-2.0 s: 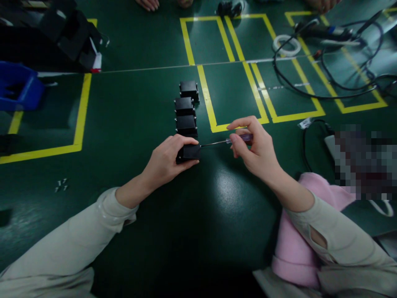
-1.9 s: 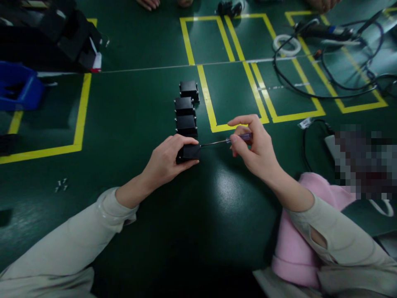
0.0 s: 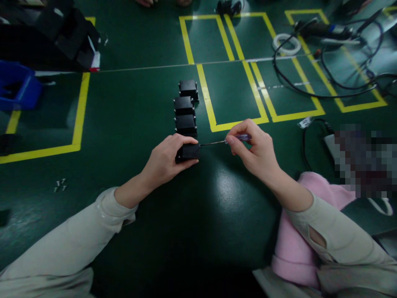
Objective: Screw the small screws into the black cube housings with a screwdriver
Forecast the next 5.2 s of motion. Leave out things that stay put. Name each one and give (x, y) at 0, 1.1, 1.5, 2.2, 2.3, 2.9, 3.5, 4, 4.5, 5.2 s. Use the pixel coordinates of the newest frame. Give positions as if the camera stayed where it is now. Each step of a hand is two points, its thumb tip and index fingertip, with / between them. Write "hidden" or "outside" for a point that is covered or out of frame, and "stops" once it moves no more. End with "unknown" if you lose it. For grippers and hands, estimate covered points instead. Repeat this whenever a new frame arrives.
right hand: (225, 138)/(231, 139) (228, 136)/(230, 137) (227, 137)/(229, 138) (227, 137)/(228, 136) (228, 137)/(228, 134) (228, 137)/(228, 132) (229, 136)/(228, 128) (228, 136)/(228, 137) (228, 136)/(228, 135) (227, 135)/(233, 141)

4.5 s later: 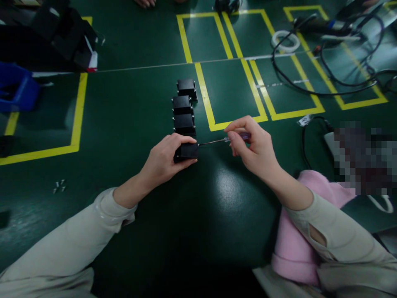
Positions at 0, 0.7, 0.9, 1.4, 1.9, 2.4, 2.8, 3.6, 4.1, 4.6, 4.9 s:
right hand: (227, 135)/(227, 134) (225, 134)/(231, 140) (228, 134)/(228, 129) (227, 134)/(229, 128) (228, 131)/(230, 131) (227, 131)/(230, 136) (227, 131)/(229, 135) (227, 132)/(227, 130) (229, 131)/(226, 122) (226, 131)/(225, 133) (227, 132)/(225, 127)

